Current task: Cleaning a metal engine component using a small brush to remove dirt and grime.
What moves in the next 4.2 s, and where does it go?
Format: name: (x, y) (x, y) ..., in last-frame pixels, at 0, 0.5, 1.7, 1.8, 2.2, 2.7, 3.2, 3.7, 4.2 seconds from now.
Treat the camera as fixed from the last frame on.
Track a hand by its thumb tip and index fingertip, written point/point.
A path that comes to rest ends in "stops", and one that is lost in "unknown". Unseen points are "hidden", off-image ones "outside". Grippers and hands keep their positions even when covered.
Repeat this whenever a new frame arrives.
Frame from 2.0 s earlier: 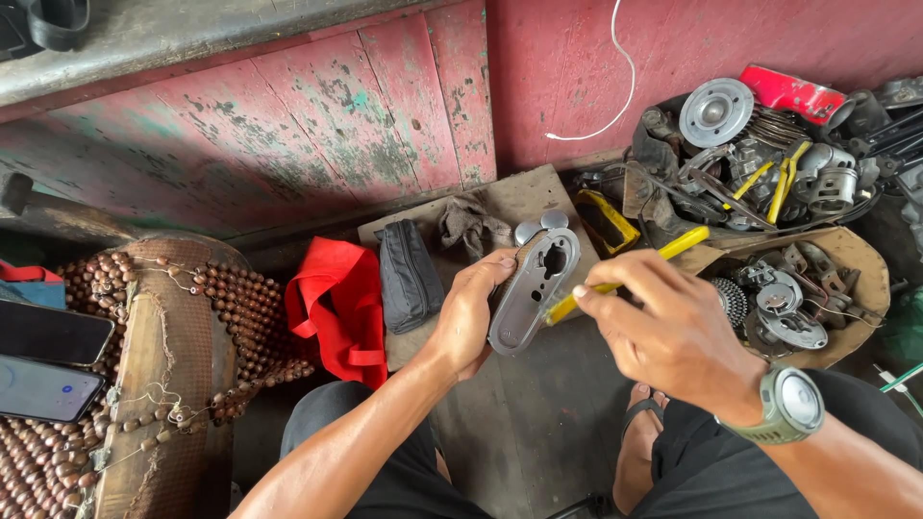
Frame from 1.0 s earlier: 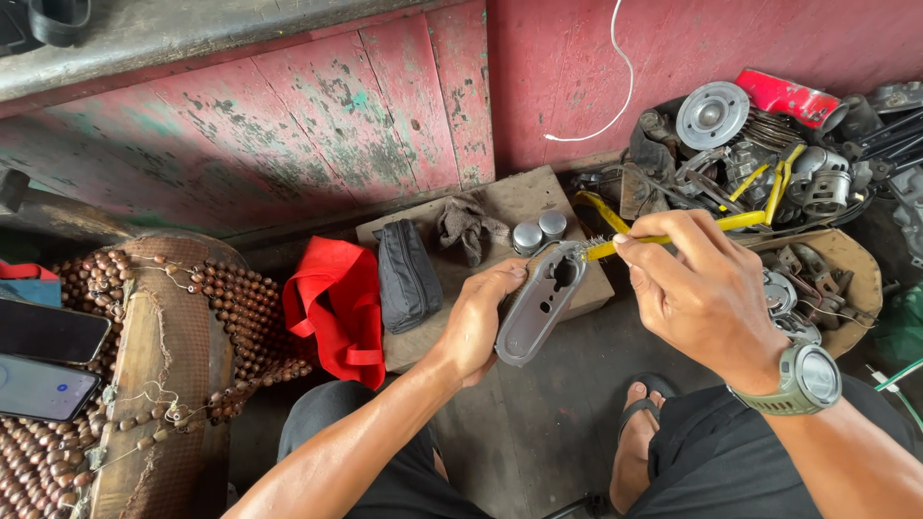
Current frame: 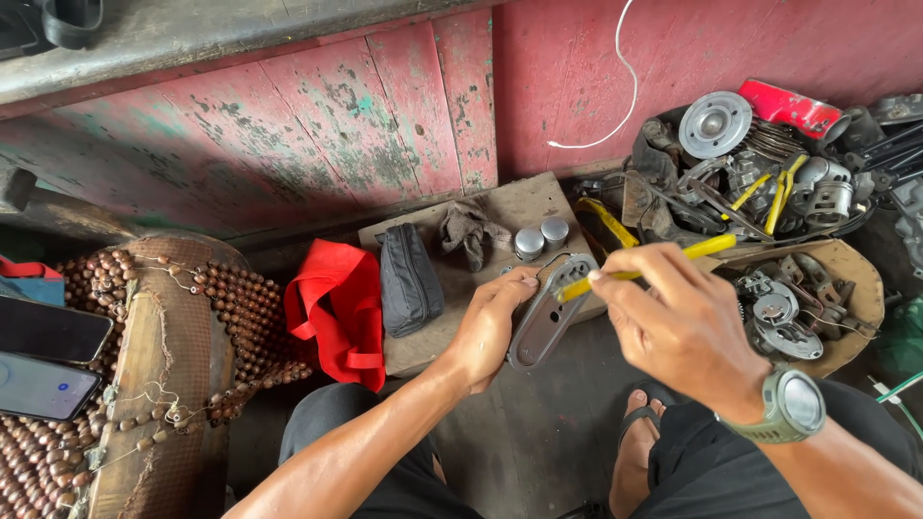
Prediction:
oval grey metal engine component: (549, 310) (549, 307) (546, 301) (544, 296) (541, 295) (540, 294) (540, 292) (538, 265) (540, 237)
small yellow-handled brush: (645, 267) (638, 268) (617, 285) (593, 307) (594, 310) (605, 296) (615, 285) (596, 293) (597, 252)
left hand: (530, 278)/(552, 295) (528, 276)/(553, 286) (522, 272)/(545, 283) (523, 271)/(549, 277) (518, 268)/(543, 276) (514, 269)/(539, 272) (512, 266)/(542, 269) (522, 255)/(517, 232) (592, 318)/(589, 305)
right hand: (604, 280)/(604, 286) (607, 283)/(597, 287) (585, 304)/(580, 305) (566, 333)/(561, 331) (563, 336)/(561, 333) (572, 319)/(569, 315) (588, 298)/(579, 299) (569, 286)/(569, 266) (557, 246)/(573, 236)

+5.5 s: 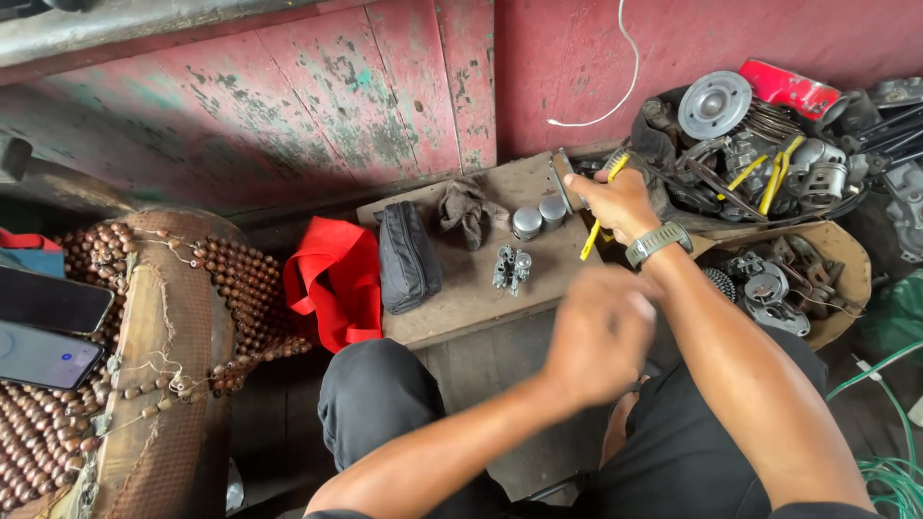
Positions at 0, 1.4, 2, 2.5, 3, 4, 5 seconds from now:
oval grey metal engine component: (564, 180) (530, 243) (529, 242) (527, 244) stops
small yellow-handled brush: (603, 208) (604, 255) (594, 253) (575, 282) (590, 260) (598, 296) (593, 265)
left hand: (640, 303)/(658, 292) (503, 227)/(537, 215) (504, 225)/(530, 213) (500, 226)/(526, 217) (496, 230)/(524, 222) (494, 235)/(532, 225) (497, 235)/(532, 225)
right hand: (573, 178)/(597, 181) (591, 263)/(582, 199) (586, 259)/(584, 251) (565, 284)/(567, 282) (580, 266)/(582, 264) (561, 302)/(570, 295) (578, 271)/(592, 265)

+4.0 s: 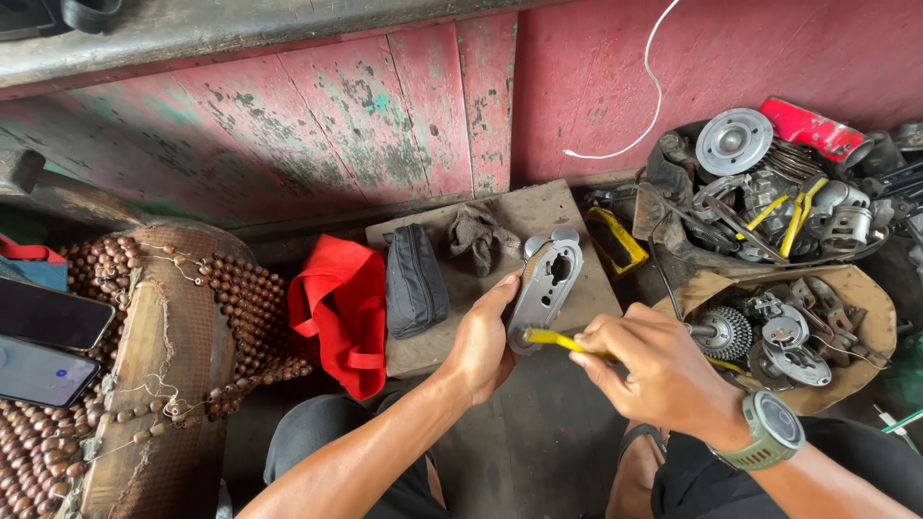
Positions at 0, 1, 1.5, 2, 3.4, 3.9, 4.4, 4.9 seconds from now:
small yellow-handled brush: (620, 353) (616, 321) (614, 334) (622, 357) (648, 298) (631, 312) (618, 323) (639, 307)
right hand: (580, 357)/(590, 350) (599, 325)/(614, 320) (591, 338)/(610, 336) (576, 364)/(590, 362) (611, 310)/(616, 313) (589, 331)/(600, 335) (581, 342)/(593, 349) (596, 321)/(607, 325)

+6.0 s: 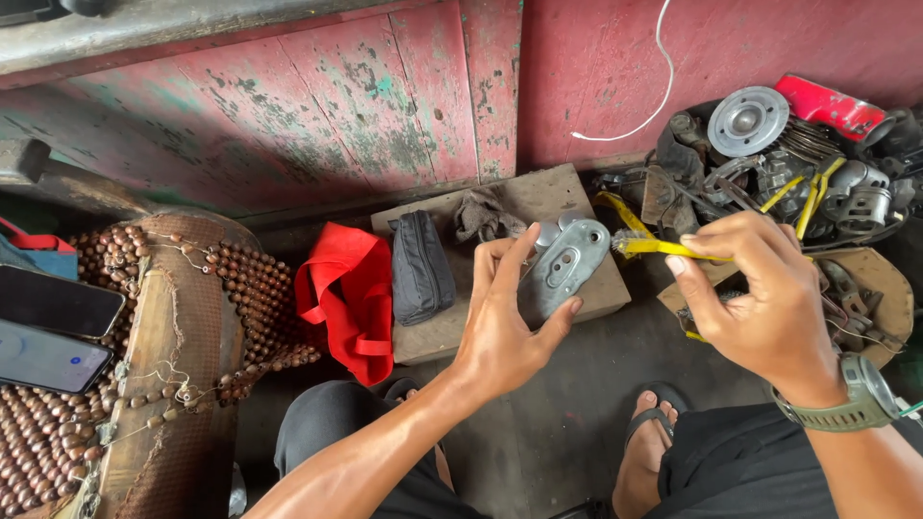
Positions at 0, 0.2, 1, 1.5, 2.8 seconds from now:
oval grey metal engine component: (564, 268) (562, 272) (560, 280) (561, 283) (566, 288)
small yellow-handled brush: (697, 252) (682, 264) (641, 292) (662, 270) (665, 294)
left hand: (573, 304)/(533, 227) (571, 303)/(545, 242) (571, 308)/(543, 241) (572, 310)/(545, 238) (576, 317)/(548, 248)
right hand: (684, 256)/(692, 254) (658, 270)/(668, 264) (614, 297)/(629, 299) (641, 274)/(653, 277) (624, 290)/(631, 296)

